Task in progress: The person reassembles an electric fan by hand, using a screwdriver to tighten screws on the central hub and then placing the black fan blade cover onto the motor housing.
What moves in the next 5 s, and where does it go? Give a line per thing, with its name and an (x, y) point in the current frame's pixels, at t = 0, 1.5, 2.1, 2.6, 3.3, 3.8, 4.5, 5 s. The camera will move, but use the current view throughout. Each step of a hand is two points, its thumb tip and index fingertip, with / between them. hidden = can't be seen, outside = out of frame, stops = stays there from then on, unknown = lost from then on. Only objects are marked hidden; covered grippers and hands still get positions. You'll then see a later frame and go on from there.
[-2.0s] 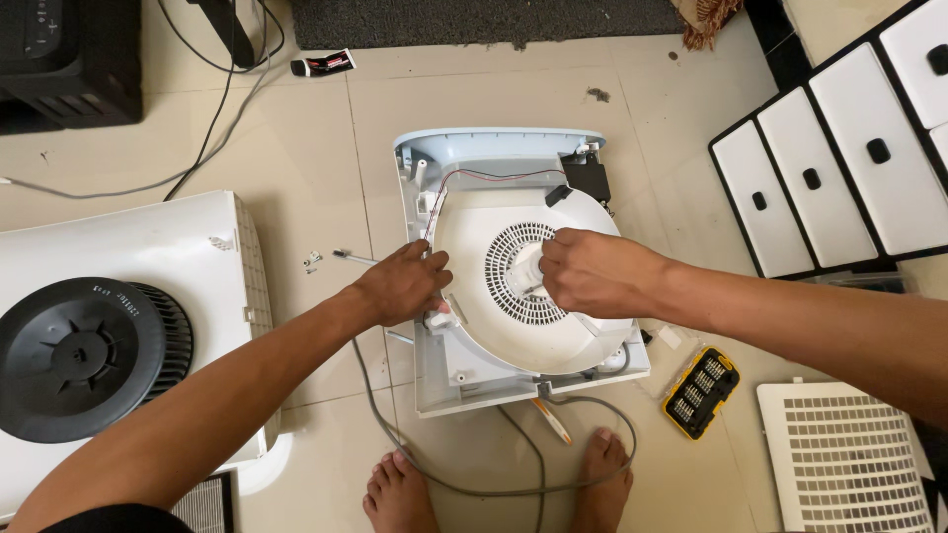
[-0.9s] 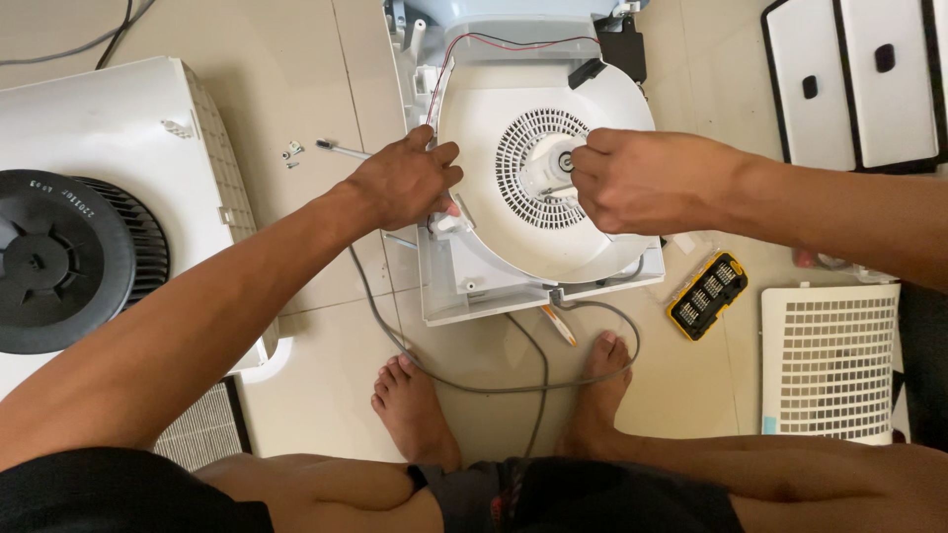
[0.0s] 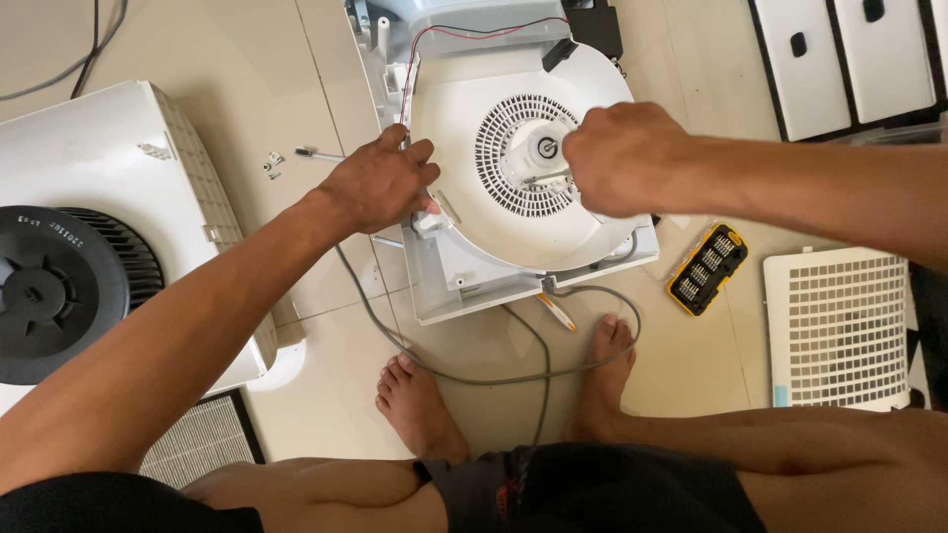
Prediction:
yellow and black screwdriver: (566, 175) (571, 170) (566, 176) (578, 169) (458, 147) (344, 234) (335, 235) (405, 166)
left hand: (434, 212)/(421, 181) (431, 208)/(421, 179) (429, 212)/(420, 184) (432, 212)/(420, 184) (350, 69)/(371, 101) (255, 189)/(237, 174) (264, 192)/(262, 191) (345, 167)/(353, 169)
right hand: (605, 178)/(607, 174) (618, 171)/(611, 167) (614, 177)/(616, 179) (621, 172)/(630, 173) (474, 205)/(459, 201) (336, 277)/(326, 262) (330, 274)/(333, 269) (364, 200)/(365, 185)

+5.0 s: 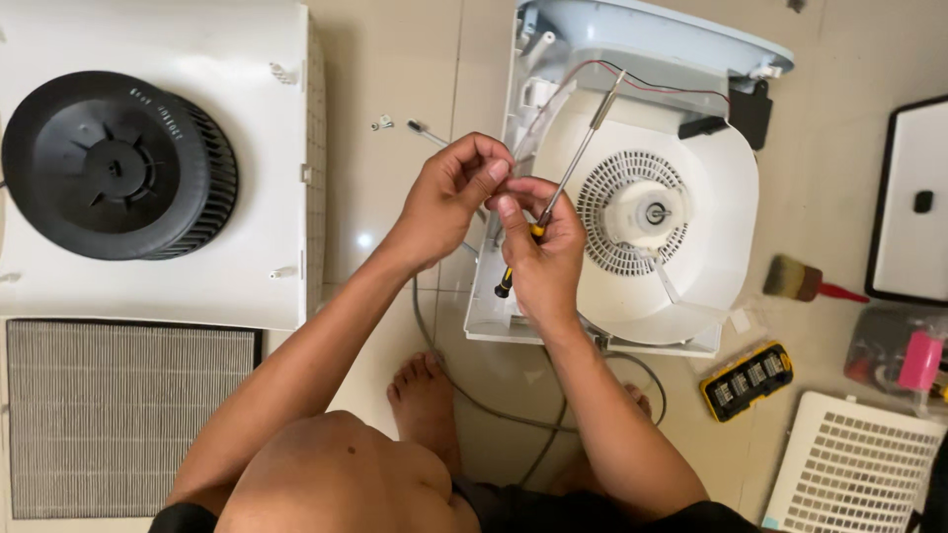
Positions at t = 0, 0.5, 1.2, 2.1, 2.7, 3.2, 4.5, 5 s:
yellow and black screwdriver: (560, 190) (681, 224) (606, 214) (686, 180) (770, 245) (732, 223) (719, 216) (712, 204)
small silver screw: hidden (615, 223) (549, 186) (659, 99) (643, 167) (631, 220) stops
left hand: (501, 166)/(505, 170) (611, 229)/(615, 219) (568, 250)/(574, 244) (593, 220)/(592, 196) (678, 203)/(697, 201) (661, 209)/(677, 215) (649, 208)/(675, 216) (692, 238)/(687, 229)
right hand: (506, 205)/(510, 190) (619, 232)/(626, 225) (616, 222)/(616, 209) (679, 234)/(679, 196) (830, 281)/(810, 235) (793, 243)/(799, 234) (763, 225)/(767, 219) (746, 210)/(762, 192)

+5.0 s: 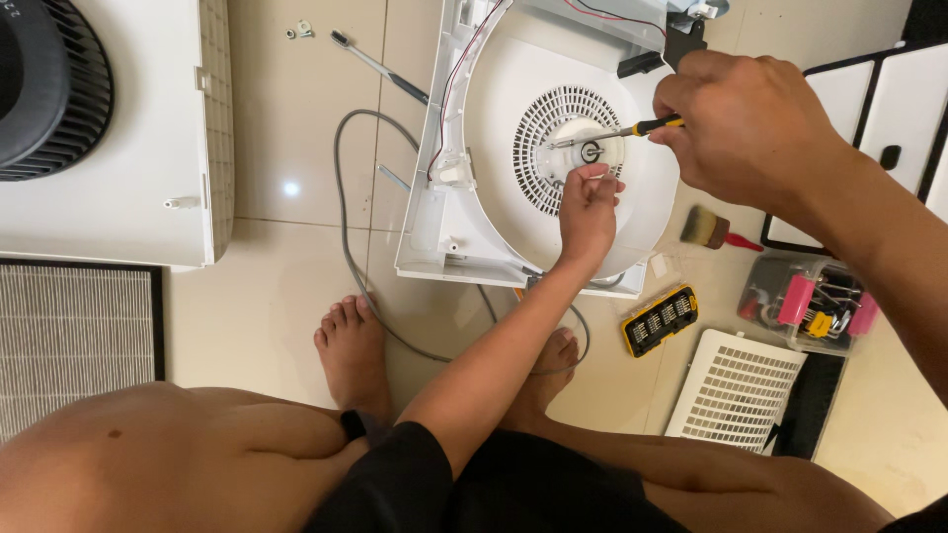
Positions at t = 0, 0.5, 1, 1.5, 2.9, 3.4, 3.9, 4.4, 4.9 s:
yellow and black screwdriver: (630, 132) (634, 134) (632, 139) (636, 140) (635, 142) (617, 140) (625, 145) (647, 149) (633, 132)
left hand: (611, 178)/(607, 169) (621, 183)/(589, 165) (621, 185)/(591, 168) (606, 183)/(594, 168) (616, 188)/(595, 172) (604, 187)/(591, 174) (539, 80)/(535, 34) (495, 71)/(501, 9) (500, 80)/(498, 6)
right hand: (661, 138)/(676, 118) (659, 138)/(666, 132) (655, 150)/(691, 152) (695, 146)/(673, 141) (654, 151)/(711, 158) (660, 157)/(649, 153) (675, 164)/(666, 155) (673, 159)/(711, 186) (694, 143)/(678, 126)

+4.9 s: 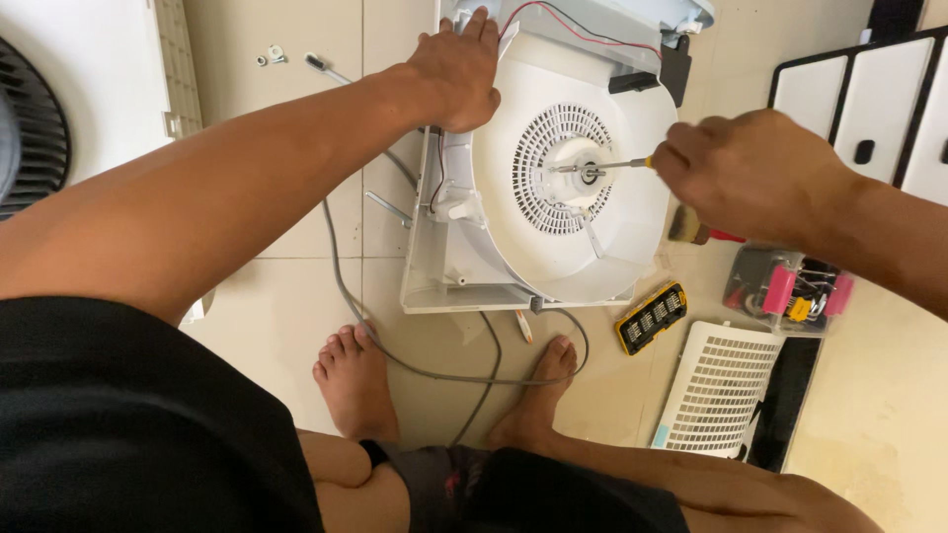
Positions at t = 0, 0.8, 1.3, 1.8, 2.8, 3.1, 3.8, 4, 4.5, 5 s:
yellow and black screwdriver: (637, 163) (646, 172) (642, 175) (640, 167) (653, 181) (650, 186) (653, 184) (652, 183) (647, 178) (630, 180)
left hand: (492, 98)/(486, 18) (494, 99)/(490, 23) (493, 103)/(488, 30) (487, 100)/(488, 31) (487, 99)/(488, 29) (488, 99)/(491, 29) (488, 102)/(486, 36) (487, 102)/(486, 40) (482, 103)/(482, 50) (485, 105)/(483, 48)
right hand: (700, 177)/(684, 158) (681, 173)/(702, 202) (676, 188)/(710, 197) (694, 169)/(707, 170) (680, 194)/(689, 199) (710, 188)/(713, 180) (682, 202)/(688, 182) (716, 197)/(723, 198) (670, 177)/(684, 194) (685, 189)/(700, 189)

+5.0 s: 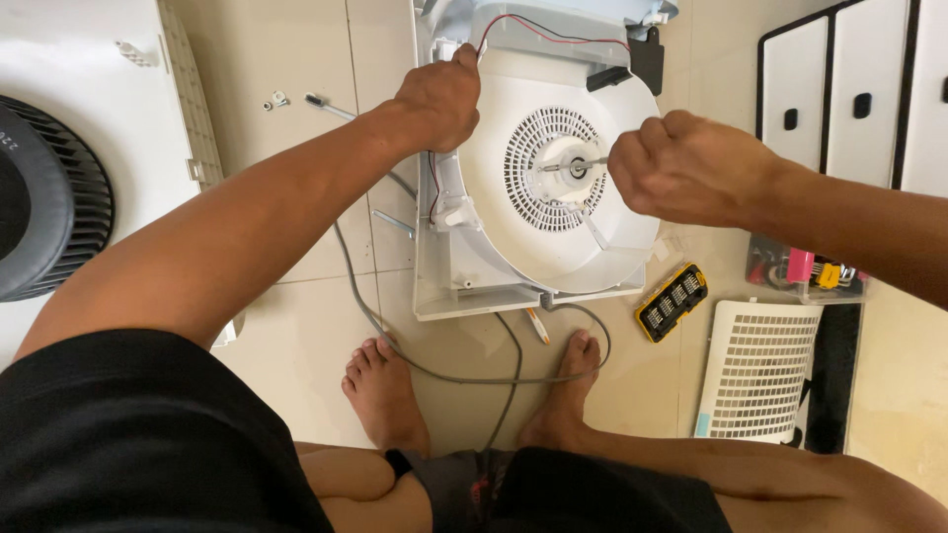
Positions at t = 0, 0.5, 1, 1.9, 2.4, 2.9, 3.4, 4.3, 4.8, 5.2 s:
left hand: (463, 114)/(454, 61) (463, 110)/(455, 62) (460, 109)/(455, 64) (465, 115)/(455, 71) (456, 116)/(452, 75) (456, 117)/(449, 73) (461, 121)/(452, 107) (458, 121)/(453, 80) stops
right hand: (658, 162)/(673, 160) (673, 172)/(657, 150) (650, 164)/(669, 177) (635, 151)/(673, 165) (670, 167)/(672, 156) (650, 182)/(661, 170) (644, 169)/(673, 194) (635, 181)/(676, 209) (638, 181)/(666, 182) (666, 177)/(673, 169)

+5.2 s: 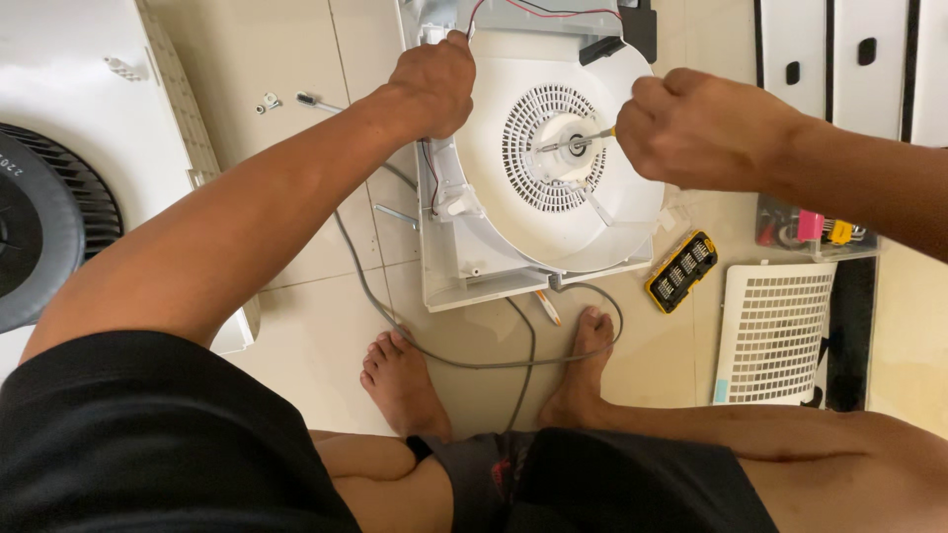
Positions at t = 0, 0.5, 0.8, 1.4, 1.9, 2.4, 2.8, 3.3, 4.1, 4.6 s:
yellow and black screwdriver: (609, 133) (605, 130) (600, 130) (606, 129) (603, 127) (606, 128) (610, 132) (602, 134) (394, 178) (247, 228)
left hand: (455, 98)/(445, 61) (452, 102)/(442, 66) (454, 101)/(444, 65) (448, 103)/(441, 67) (450, 100)/(440, 65) (452, 100)/(446, 68) (454, 98)/(444, 65) (455, 94)/(442, 58) (281, 159)/(307, 130) (216, 167)/(251, 174)
right hand: (663, 137)/(669, 127) (625, 133)/(658, 140) (670, 152)/(647, 124) (663, 120)/(657, 111) (653, 124)/(663, 120) (639, 138)/(647, 135) (631, 138)/(657, 138) (647, 139)/(652, 139) (415, 221)/(403, 220) (289, 171)/(281, 162)

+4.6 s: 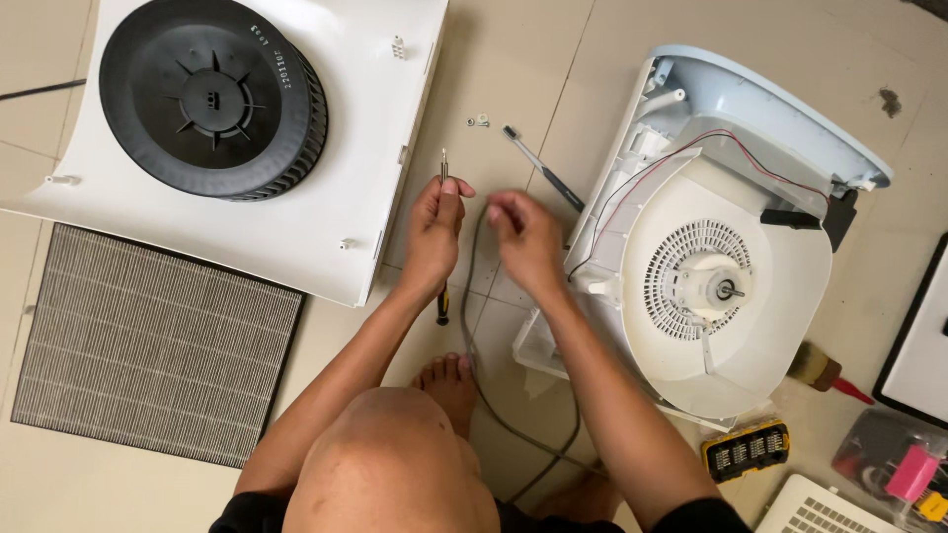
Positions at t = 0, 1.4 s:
yellow and black screwdriver: (443, 237) (657, 305)
left hand: (452, 182)/(471, 198) (758, 271)/(750, 284)
right hand: (495, 208)/(491, 198) (833, 339)/(824, 326)

